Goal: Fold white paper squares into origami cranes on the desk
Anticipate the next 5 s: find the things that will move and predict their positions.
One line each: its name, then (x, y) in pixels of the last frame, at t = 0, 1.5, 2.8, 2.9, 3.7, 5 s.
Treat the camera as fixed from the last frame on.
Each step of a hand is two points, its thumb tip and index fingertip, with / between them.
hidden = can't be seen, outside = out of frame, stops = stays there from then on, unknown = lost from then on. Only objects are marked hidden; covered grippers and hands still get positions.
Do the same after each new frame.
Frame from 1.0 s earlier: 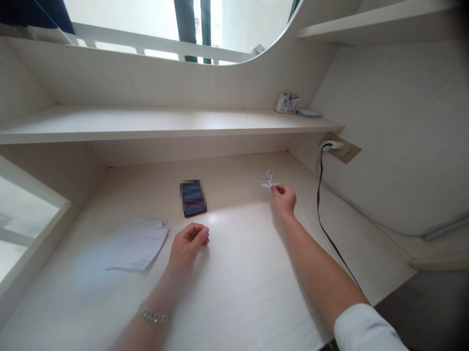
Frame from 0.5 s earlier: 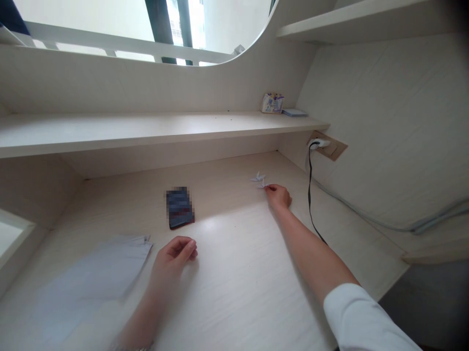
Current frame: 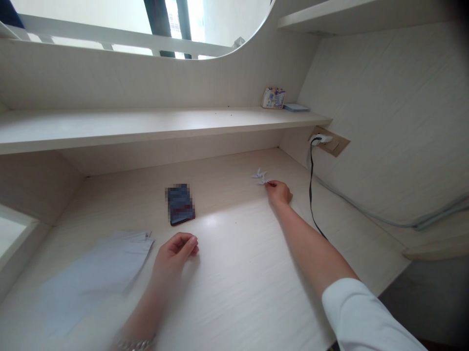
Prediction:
white paper square: (114, 263) (114, 263) (124, 263) (123, 264) (184, 252) (190, 260)
left hand: (196, 242)/(196, 242) (184, 254)/(186, 249) (112, 269)/(102, 269) (105, 267)/(100, 267) (167, 265)/(169, 262) (175, 287)/(186, 278)
right hand: (267, 184)/(268, 184) (200, 237)/(198, 237) (203, 237)/(201, 238) (203, 237)/(201, 238) (197, 252)/(197, 249) (211, 287)/(198, 264)

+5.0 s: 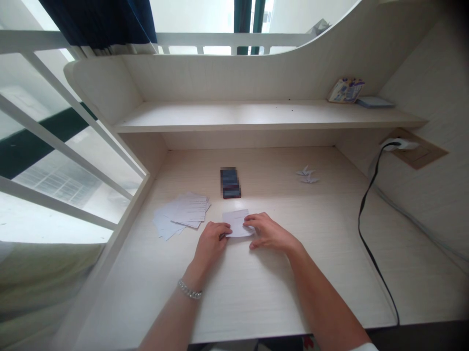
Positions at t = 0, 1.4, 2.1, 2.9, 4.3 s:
left hand: (226, 236)/(233, 233) (228, 221)/(223, 217) (228, 222)/(224, 219) (227, 222)/(224, 217) (230, 225)/(225, 219)
right hand: (252, 245)/(244, 227) (247, 221)/(253, 221) (247, 222)/(253, 222) (237, 179)/(236, 176) (257, 225)/(258, 227)

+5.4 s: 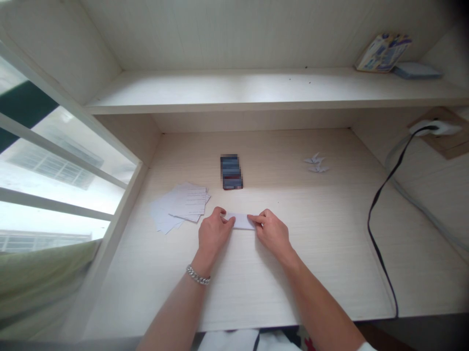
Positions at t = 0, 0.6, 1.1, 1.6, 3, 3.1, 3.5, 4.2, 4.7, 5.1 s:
left hand: (231, 218)/(226, 215) (236, 221)/(236, 214) (240, 222)/(237, 215) (238, 223)/(237, 217) (243, 231)/(238, 218) (244, 231)/(238, 219) (242, 234)/(238, 222) (243, 235)/(239, 229) (244, 235)/(239, 228) (251, 227)/(246, 226)
right hand: (257, 221)/(248, 218) (258, 220)/(255, 220) (258, 220)/(257, 220) (257, 220)/(258, 213) (255, 226)/(255, 223) (256, 226)/(255, 223) (256, 227)/(256, 219) (255, 227)/(254, 219) (254, 226)/(254, 218) (255, 216)/(253, 212)

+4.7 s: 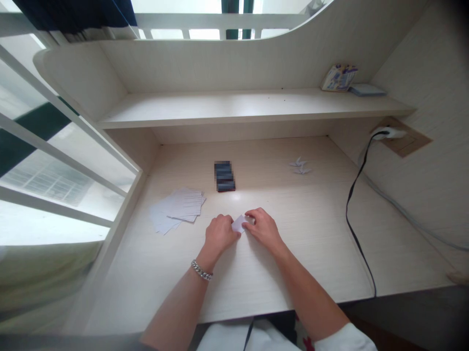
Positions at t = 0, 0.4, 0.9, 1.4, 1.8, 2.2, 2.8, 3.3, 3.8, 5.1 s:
white paper square: (238, 224) (238, 223) (238, 219) (235, 215) (235, 215) (233, 209) (239, 201) (236, 199) (235, 198) (234, 216)
left hand: (237, 231)/(232, 225) (242, 221)/(238, 221) (237, 207)/(237, 209) (233, 203)/(233, 203) (231, 203)/(231, 204) (228, 202)/(229, 202) (236, 210)/(238, 213) (234, 207)/(236, 213) (231, 205)/(234, 210) (231, 208)/(231, 208)
right hand: (246, 223)/(245, 216) (245, 211)/(244, 209) (240, 203)/(239, 198) (236, 200)/(237, 202) (238, 199)/(238, 203) (236, 203)/(236, 208) (243, 197)/(242, 201) (241, 198)/(239, 203) (237, 204)/(238, 210) (237, 209)/(235, 211)

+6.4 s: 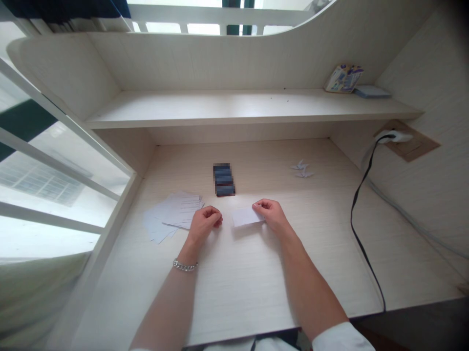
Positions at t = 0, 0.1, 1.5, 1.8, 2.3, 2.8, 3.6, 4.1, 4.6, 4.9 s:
white paper square: (247, 216) (241, 219) (231, 232) (233, 232) (229, 235) (228, 230) (229, 241) (229, 245) (229, 248) (233, 248)
left hand: (222, 215)/(223, 217) (224, 212)/(225, 211) (232, 226)/(234, 223) (234, 227)/(235, 223) (231, 230)/(232, 224) (228, 225)/(228, 220) (233, 231)/(234, 226) (230, 233)/(234, 232) (233, 237)/(236, 235) (234, 237)/(240, 236)
right hand: (252, 207)/(252, 210) (247, 210)/(247, 212) (242, 229)/(238, 227) (243, 230)/(238, 227) (242, 234)/(239, 230) (240, 225)/(239, 224) (245, 233)/(240, 226) (246, 236)/(241, 230) (239, 238)/(237, 238) (243, 238)/(240, 238)

